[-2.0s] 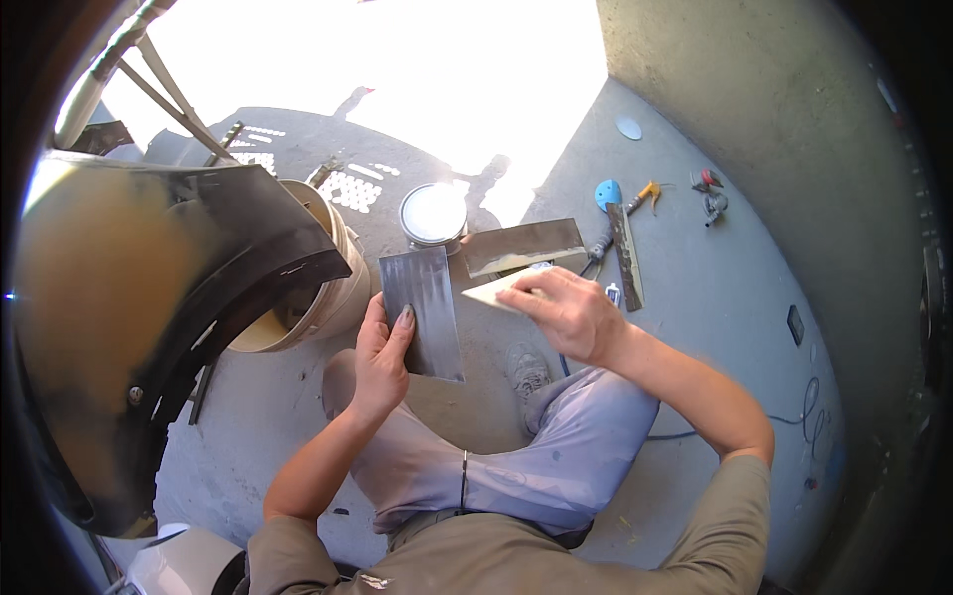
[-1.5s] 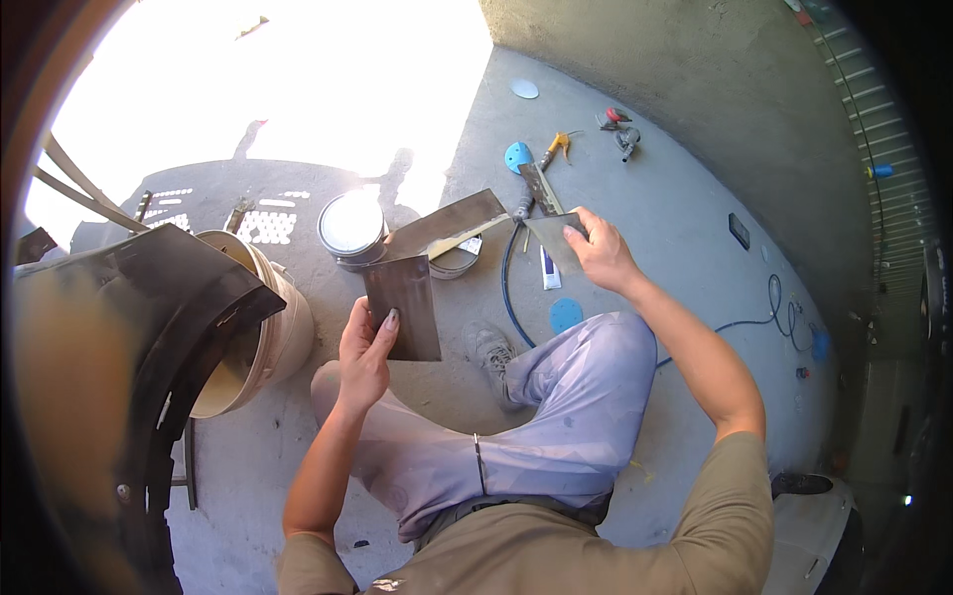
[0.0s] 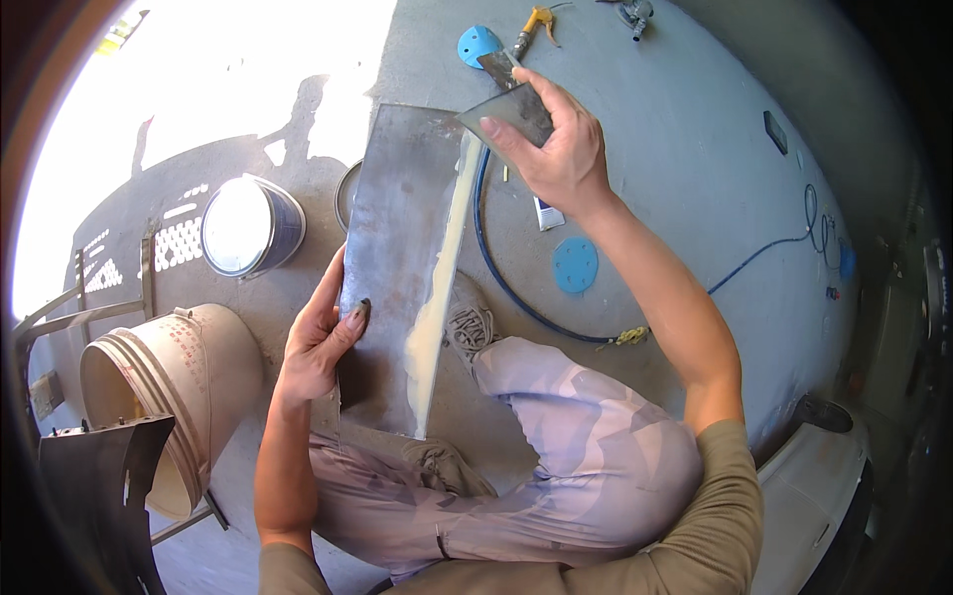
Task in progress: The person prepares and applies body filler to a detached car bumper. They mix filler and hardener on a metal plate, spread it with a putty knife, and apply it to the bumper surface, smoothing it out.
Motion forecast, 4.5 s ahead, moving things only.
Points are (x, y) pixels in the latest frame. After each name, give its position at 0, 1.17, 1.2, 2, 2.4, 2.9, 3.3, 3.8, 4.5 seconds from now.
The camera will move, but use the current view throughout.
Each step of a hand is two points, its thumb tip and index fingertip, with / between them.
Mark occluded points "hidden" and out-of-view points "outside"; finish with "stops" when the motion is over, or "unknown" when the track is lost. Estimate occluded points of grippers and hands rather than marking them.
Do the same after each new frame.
small rectangular metal mixing plate: (326, 412) hidden hidden (326, 409) (319, 409) (309, 408) (313, 378) (386, 414) (414, 388)
tapered putty knife: (508, 118) (467, 112) (470, 105) (434, 118) (405, 135) (496, 61) (355, 439) (472, 80) (419, 112)
long wide metal scraper sheet: (405, 268) (378, 274) (383, 275) (357, 267) (344, 281) (385, 287) (360, 274) (393, 298) (386, 289)
left hand: (358, 311)/(343, 244) (333, 299)/(325, 234) (331, 298)/(323, 235) (315, 303)/(292, 248) (304, 303)/(292, 247) (338, 324)/(344, 265) (332, 295)/(361, 252) (375, 326)/(423, 294) (373, 278)/(436, 289)
right hand: (484, 143)/(517, 90) (407, 294)/(418, 193) (406, 287)/(418, 184) (383, 184)/(408, 81) (358, 217)/(388, 110) (459, 69)/(508, 31) (358, 441)/(316, 345) (466, 95)/(498, 58) (344, 199)/(395, 92)

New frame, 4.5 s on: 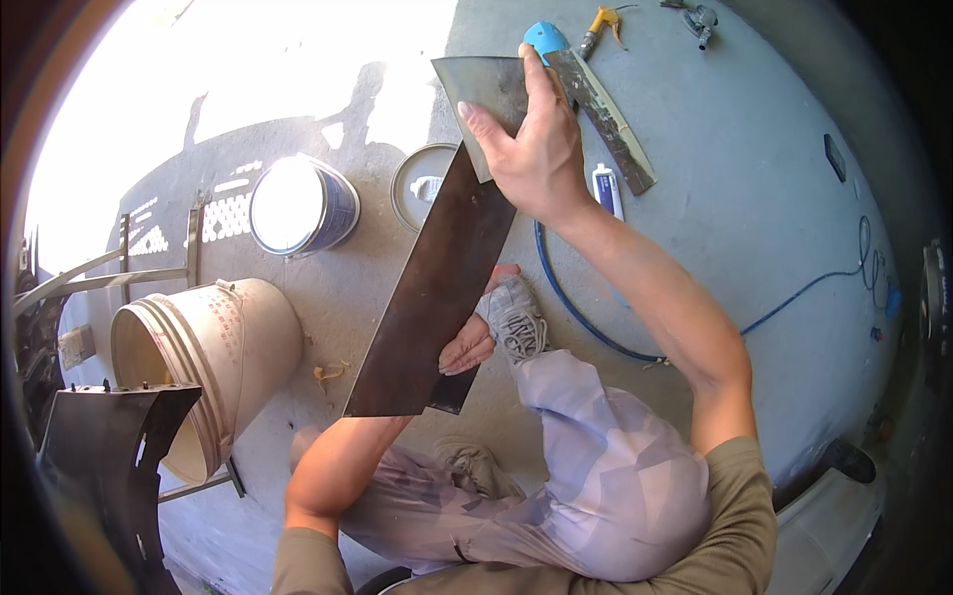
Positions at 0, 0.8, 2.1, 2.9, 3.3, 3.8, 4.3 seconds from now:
small rectangular metal mixing plate: (453, 388) (408, 376) (436, 346) (454, 141) (457, 144) (348, 240) (366, 239)
tapered putty knife: (481, 101) (605, 84) (561, 208) (624, 325) (593, 338) (550, 221) (425, 192)
long wide metal scraper sheet: (433, 286) (479, 256) (533, 184) stops
round grey filler can lid: (423, 187) (423, 187) (423, 187) (450, 186) (440, 191) (381, 251) (391, 255)
small white hardener tube with red tip: (426, 187) (426, 187) (426, 187) (594, 287) stops
left hand: (423, 271)/(488, 289) (425, 286)/(424, 248) (432, 309)/(444, 313) (471, 231)/(453, 150) (468, 235)/(447, 153) (436, 281)/(351, 223) (442, 262)/(366, 237)
right hand: (397, 186)/(456, 79) (576, 96)/(622, 45) (538, 170)/(552, 159) (605, 300)/(618, 289) (600, 334)/(602, 328) (561, 233)/(555, 187) (445, 205)/(445, 200)

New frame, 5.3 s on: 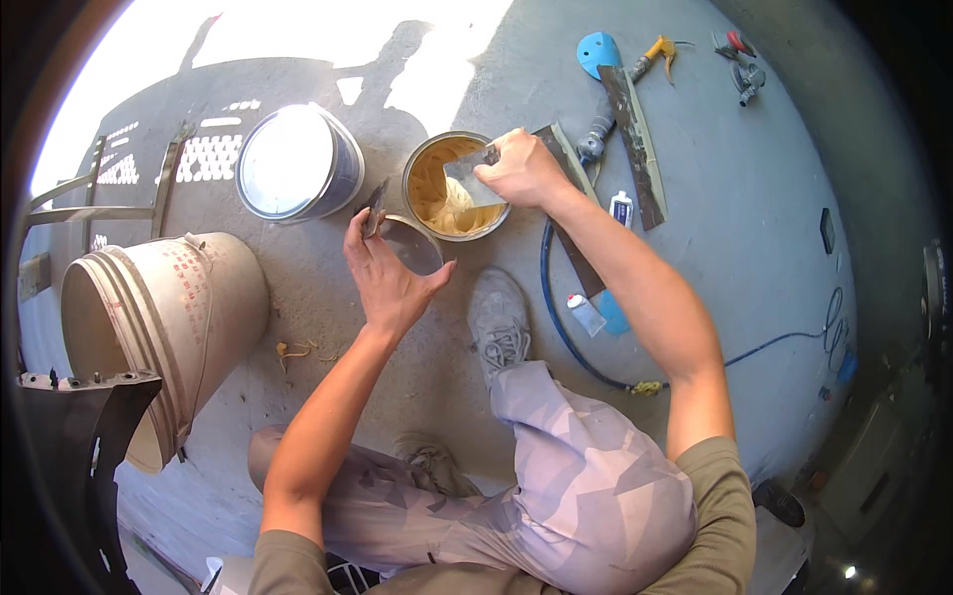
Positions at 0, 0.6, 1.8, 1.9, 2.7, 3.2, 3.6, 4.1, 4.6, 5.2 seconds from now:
small rectangular metal mixing plate: (375, 207) (380, 200) (444, 159) (466, 202) (457, 314) (461, 342) (404, 387) (404, 378) (410, 382) (417, 384)
tapered putty knife: (474, 174) (516, 162) (592, 224) (582, 227) (532, 302) (607, 334) (522, 391) (517, 378) (520, 386) (524, 386)
round grey filler can lid: (408, 248) (414, 241) (461, 183) stops
left hand: (446, 262)/(372, 214) (451, 259)/(381, 194) (440, 186)/(428, 136) (446, 206)/(443, 168) (412, 315)/(432, 271) (408, 352)/(434, 309) (242, 471)/(240, 447) (379, 538)/(388, 538) stops
right hand: (474, 172)/(488, 170) (524, 150)/(522, 148) (618, 247)/(621, 252) (602, 254)/(599, 250) (541, 322)/(522, 322) (584, 290)/(545, 294) (456, 342)/(469, 365) (452, 335)/(458, 358) (455, 339)/(458, 357) (459, 340)/(463, 358)

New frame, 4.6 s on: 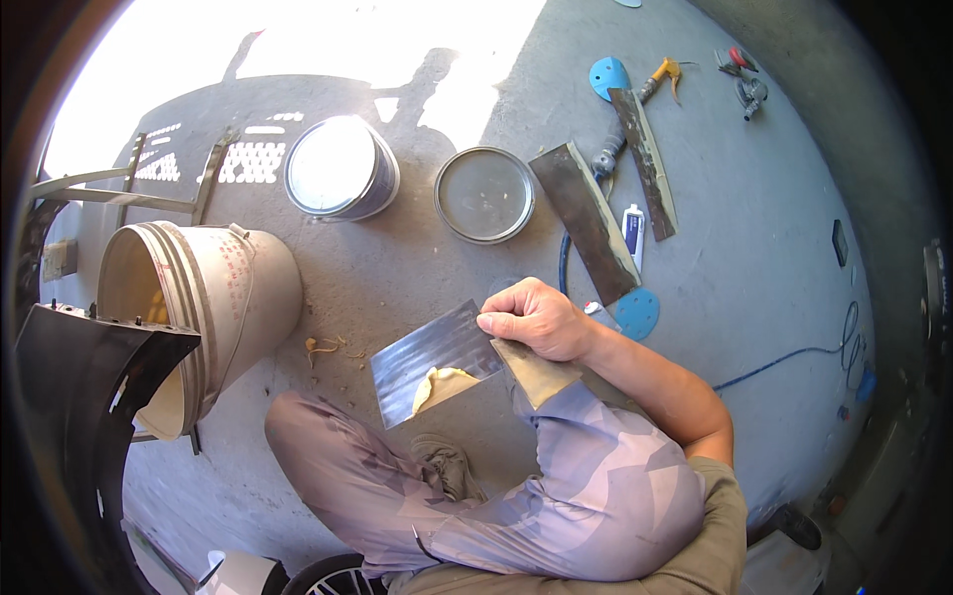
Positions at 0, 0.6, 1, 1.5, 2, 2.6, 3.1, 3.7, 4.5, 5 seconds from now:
small rectangular metal mixing plate: (435, 363) (441, 365) (444, 368) (458, 356) (483, 288) (444, 289) (431, 285) (446, 283) (474, 300) (477, 299)
tapered putty knife: (536, 370) (540, 371) (542, 374) (550, 367) (559, 259) (419, 227) (399, 220) (404, 226) (424, 244) (428, 242)
long wide metal scraper sheet: (587, 222) (587, 222) (587, 222) (587, 222) (587, 222) (578, 204) (596, 211) (567, 212) stops
small white hardener tube with red tip: (600, 314) (600, 314) (600, 314) (600, 314) (600, 314) (600, 314) (600, 314) (571, 292) (532, 311) (527, 311)
left hand: (391, 541)/(401, 542) (389, 541)/(398, 541) (368, 544)/(376, 545) (413, 340)/(430, 351) (454, 302)/(479, 295) (407, 310)/(428, 291) (392, 304)/(414, 284) (409, 290)/(430, 278) (434, 306)/(458, 295) (440, 306)/(464, 297)
right hand: (478, 324)/(480, 343) (481, 325)/(484, 344) (484, 328)/(487, 347) (503, 310)/(505, 334) (575, 235)/(553, 247) (577, 250)/(607, 201) (596, 262)/(607, 233) (574, 283)/(559, 277) (515, 316)/(540, 312) (514, 313)/(531, 314)

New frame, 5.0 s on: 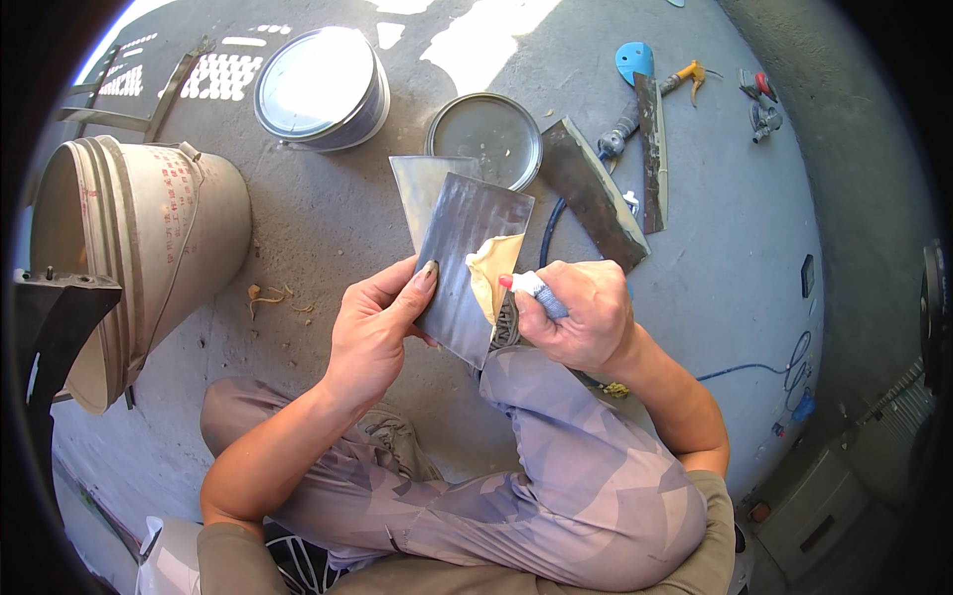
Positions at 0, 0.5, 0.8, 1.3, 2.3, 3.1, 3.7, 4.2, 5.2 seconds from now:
small rectangular metal mixing plate: (469, 266) (467, 262) (464, 255) (463, 257) (418, 239) (418, 251) (398, 256) (425, 267) (368, 228)
tapered putty knife: (421, 189) (417, 185) (409, 178) (409, 176) (359, 158) (530, 188) (518, 227) (486, 247) (481, 295)
small white hardener tube with red tip: (538, 293) (532, 293) (515, 286) (515, 297) (511, 177) (483, 150) stops
left hand: (425, 269)/(452, 260) (422, 267)/(449, 258) (424, 275)/(446, 255) (424, 282)/(444, 257) (366, 250)/(396, 224) (353, 265)/(390, 244) (337, 259)/(375, 239) (368, 274)/(405, 254) (344, 233)/(370, 216)
right hand: (515, 290)/(534, 294) (512, 290)/(538, 297) (511, 290)/(536, 293) (507, 299)/(541, 301) (498, 193)/(515, 182) (561, 163)/(543, 145) (536, 239)/(534, 196) (502, 281)/(497, 265) (493, 287)/(491, 257)

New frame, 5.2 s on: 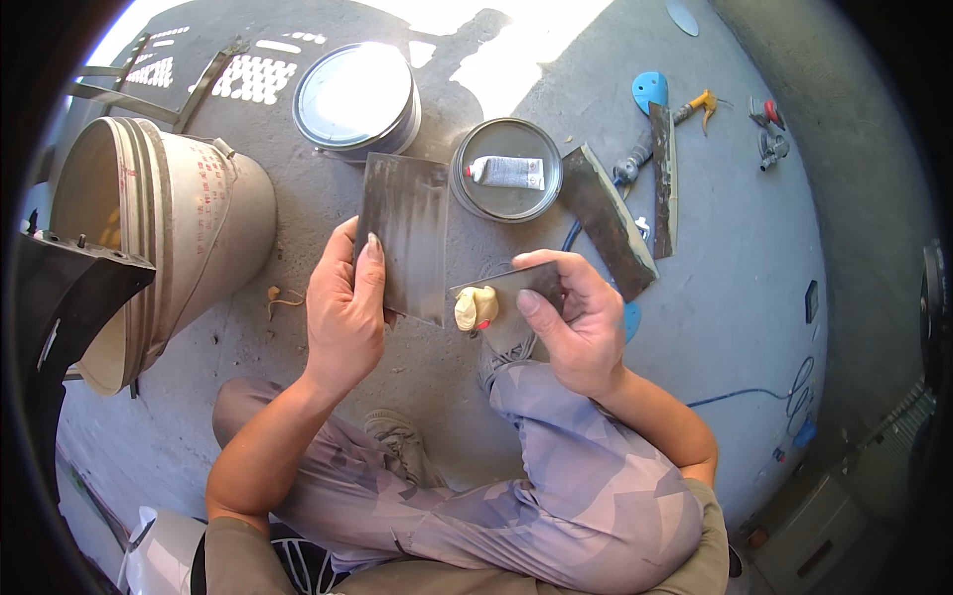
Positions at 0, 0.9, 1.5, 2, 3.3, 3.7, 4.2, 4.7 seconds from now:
small rectangular metal mixing plate: (402, 238) (411, 254) (436, 261) (423, 255) (430, 250) (412, 242) (402, 252) (416, 252)
tapered putty knife: (506, 306) (456, 331) (481, 271) (464, 301) (516, 292) (457, 330) (447, 337) (466, 303)
left hand: (380, 241)/(404, 227) (387, 262)/(399, 231) (393, 260)/(409, 226) (384, 258)/(400, 221) (425, 266)/(428, 225) (398, 260)/(399, 221) (376, 260)/(392, 228) (386, 261)/(408, 228)
right hand: (517, 300)/(517, 272) (492, 326)/(465, 300) (503, 320)/(478, 294) (504, 325)/(479, 297) (526, 302)/(506, 274) (506, 326)/(479, 308) (498, 317)/(473, 292) (516, 311)/(497, 277)

